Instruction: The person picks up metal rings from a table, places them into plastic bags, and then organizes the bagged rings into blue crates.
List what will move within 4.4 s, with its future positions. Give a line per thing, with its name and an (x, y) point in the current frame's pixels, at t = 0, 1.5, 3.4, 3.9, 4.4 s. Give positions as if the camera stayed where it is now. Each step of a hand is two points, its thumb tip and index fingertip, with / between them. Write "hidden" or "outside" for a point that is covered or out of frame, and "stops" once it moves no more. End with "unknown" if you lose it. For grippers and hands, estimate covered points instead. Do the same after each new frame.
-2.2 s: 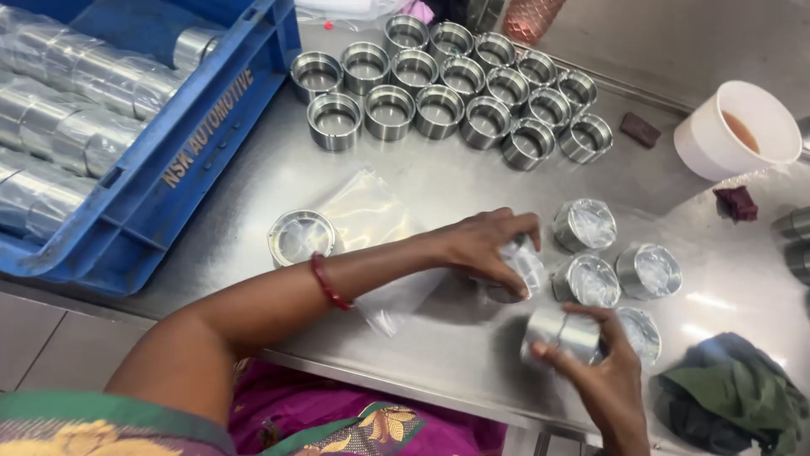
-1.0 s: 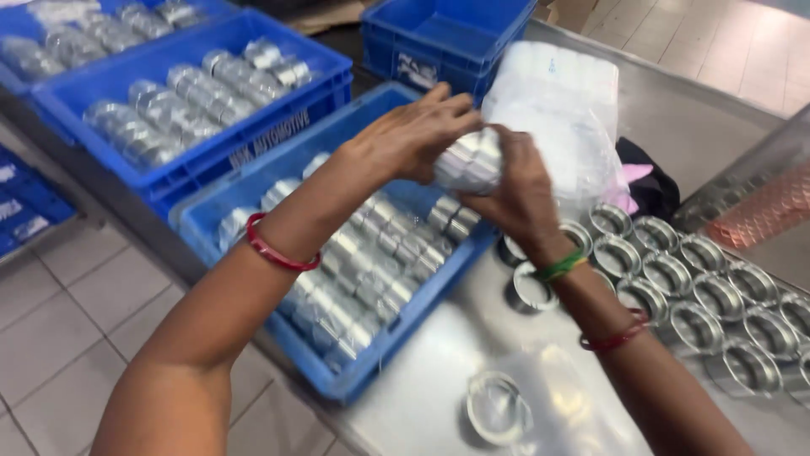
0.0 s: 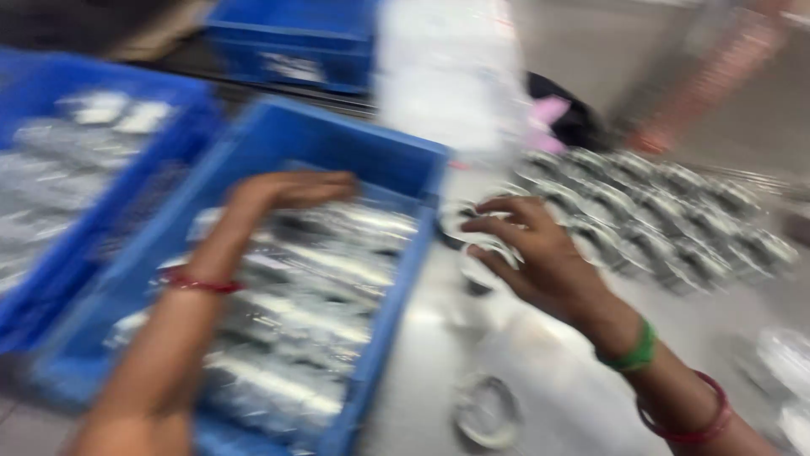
bagged metal ring: hidden outside (291, 184) hidden hidden
bagged metal ring: hidden outside (321, 191) hidden hidden
bagged metal ring: outside outside outside outside (753, 342)
left hand: (349, 190)/(354, 190) outside (288, 152)/(282, 154) (447, 185)/(457, 168) (743, 364)/(766, 349)
right hand: (473, 259)/(465, 233) outside unknown

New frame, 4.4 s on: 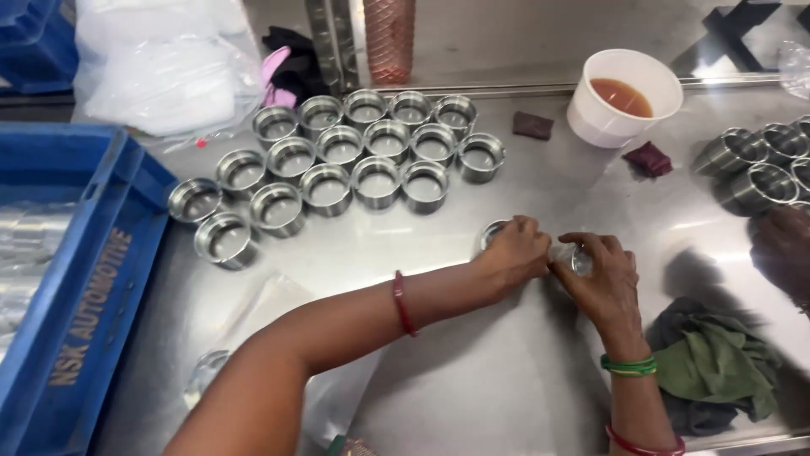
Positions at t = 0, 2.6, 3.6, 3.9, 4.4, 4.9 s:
bagged metal ring: (499, 241) (98, 208) hidden hidden hidden hidden
bagged metal ring: (573, 258) (133, 179) (70, 186) stops
metal ring: (480, 157) (480, 157) (482, 149) (495, 202) (436, 308) (368, 340)
metal ring: (454, 114) (454, 114) (463, 120) (478, 167) (485, 195) (485, 195)
clear plastic bag: hidden hidden (316, 322) (314, 339) (334, 362) (335, 375)
left hand: (519, 260)/(533, 241) (94, 180)/(102, 219) (380, 403)/(362, 372) (365, 365)/(347, 363) (348, 353)/(349, 349) (347, 344)/(348, 349)

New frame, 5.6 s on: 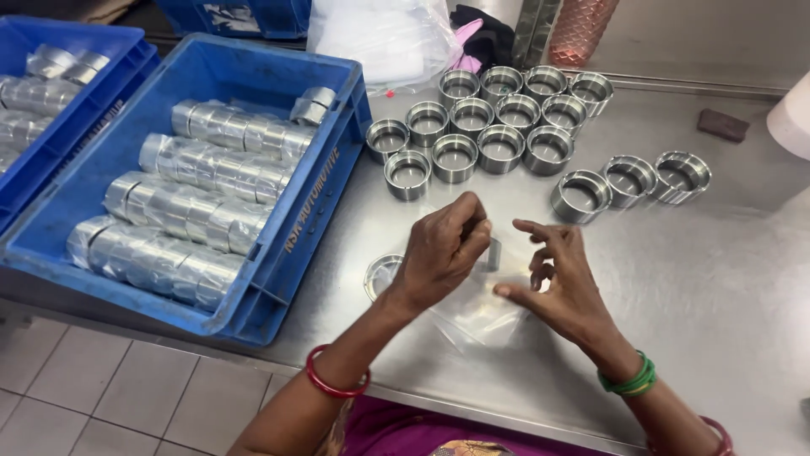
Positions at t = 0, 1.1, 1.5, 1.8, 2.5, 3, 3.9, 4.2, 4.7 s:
metal ring: (487, 253) (586, 267) (629, 277) (649, 252) stops
metal ring: (680, 176) (680, 176) (680, 176) (654, 174) (556, 265) (512, 289) (517, 253) (559, 263) (615, 260)
clear plastic bag: (483, 298) (582, 270) (630, 278) (647, 253) stops
clear plastic bag: hidden hidden (467, 268) (461, 266) (464, 277) (489, 285) (514, 256) (558, 263) (617, 259)
left hand: (492, 226)/(478, 227) (572, 278)/(547, 272) (495, 348)/(490, 316) (497, 344)/(495, 314) (494, 319)/(483, 308) (501, 269)/(488, 274) (507, 272)/(493, 250) (530, 312)/(514, 281) (486, 354)/(476, 325)
right hand: (504, 276)/(521, 232) (547, 283)/(576, 240) (637, 249)/(637, 246) (587, 203)/(623, 167) (557, 284)/(551, 238) (511, 290)/(519, 270) (525, 307)/(522, 274) (542, 259)/(566, 238) (611, 226)/(639, 217)

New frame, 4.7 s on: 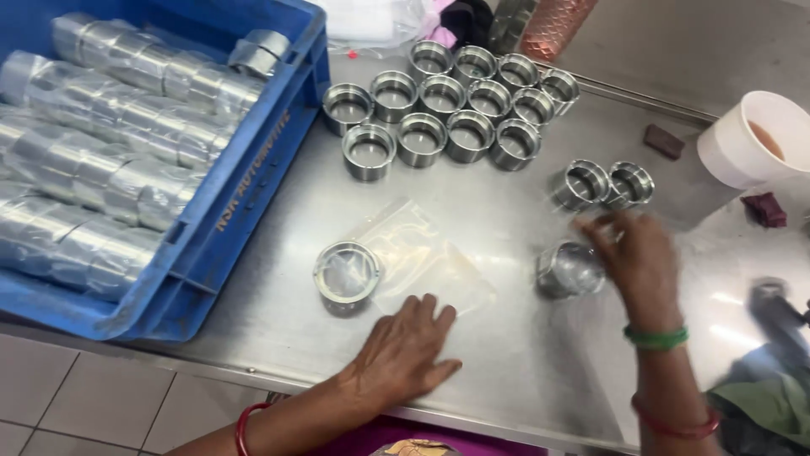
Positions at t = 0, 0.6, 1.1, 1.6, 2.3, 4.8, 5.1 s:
bagged metal ring: (347, 272) (347, 272) (347, 272) (347, 272) (347, 272) (215, 44) (221, 46)
metal ring: (639, 270) (639, 270) (639, 270) (639, 270) (639, 270) hidden (633, 244)
metal ring: (580, 185) (516, 243) (482, 318) (479, 269) (508, 266) (228, 26) (235, 30)
clear plastic bag: (631, 269) (631, 269) (631, 269) (631, 269) (631, 269) hidden (632, 246)
clear plastic bag: (424, 266) (421, 261) (430, 267) (508, 273) (518, 267) (229, 29) hidden
left hand: (444, 354)/(436, 323) (444, 314)/(436, 316) (441, 298)/(435, 305) (534, 300)/(520, 298) (497, 296)/(471, 260) (217, 61)/(233, 43) (274, 51)/(290, 46)
right hand: (571, 231)/(595, 224) (484, 265)/(506, 205) (463, 317)/(469, 290) (477, 299)/(499, 270) (479, 319)/(503, 264) (563, 261)/(566, 261) (614, 245)/(631, 231)

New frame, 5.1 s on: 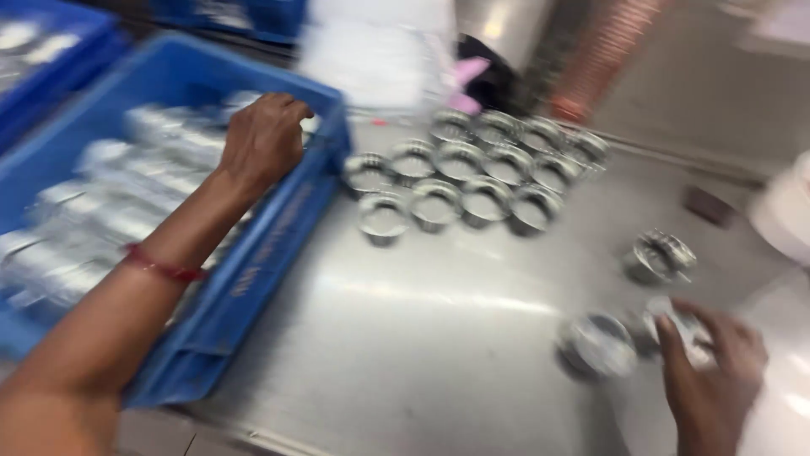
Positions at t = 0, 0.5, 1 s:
metal ring: (677, 332) (680, 357) (638, 358)
metal ring: (597, 346) (619, 355) (565, 334)
clear plastic bag: (677, 332) (680, 357) (638, 358)
clear plastic bag: (597, 346) (621, 357) (567, 336)
left hand: (299, 125)/(314, 119) (616, 373)/(653, 363) (561, 345)/(603, 315)
right hand: (659, 323)/(680, 308) (645, 355)/(663, 332) (617, 348)/(623, 334)

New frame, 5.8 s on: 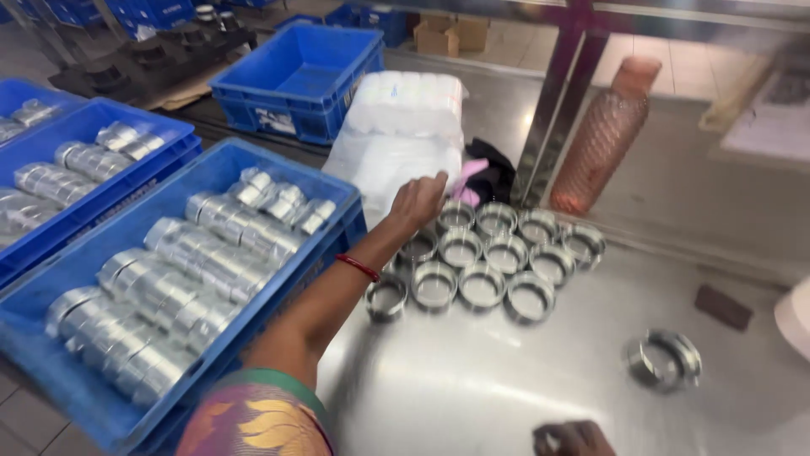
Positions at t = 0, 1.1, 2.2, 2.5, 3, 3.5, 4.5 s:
metal ring: (663, 360) (663, 360) (684, 357) (624, 407) (564, 437) (569, 440) (565, 447)
stack of clear plastic bags: (402, 171) (405, 446) (392, 452) (386, 452) (388, 450) outside (342, 378)
left hand: (435, 190)/(438, 180) outside outside outside outside outside/(449, 400) (320, 427)/(311, 390)
right hand: (536, 440)/(541, 434) (429, 426)/(427, 384) (639, 362)/(674, 331) (591, 416)/(625, 375) outside/(561, 396) outside/(564, 396) (402, 451)/(413, 397)

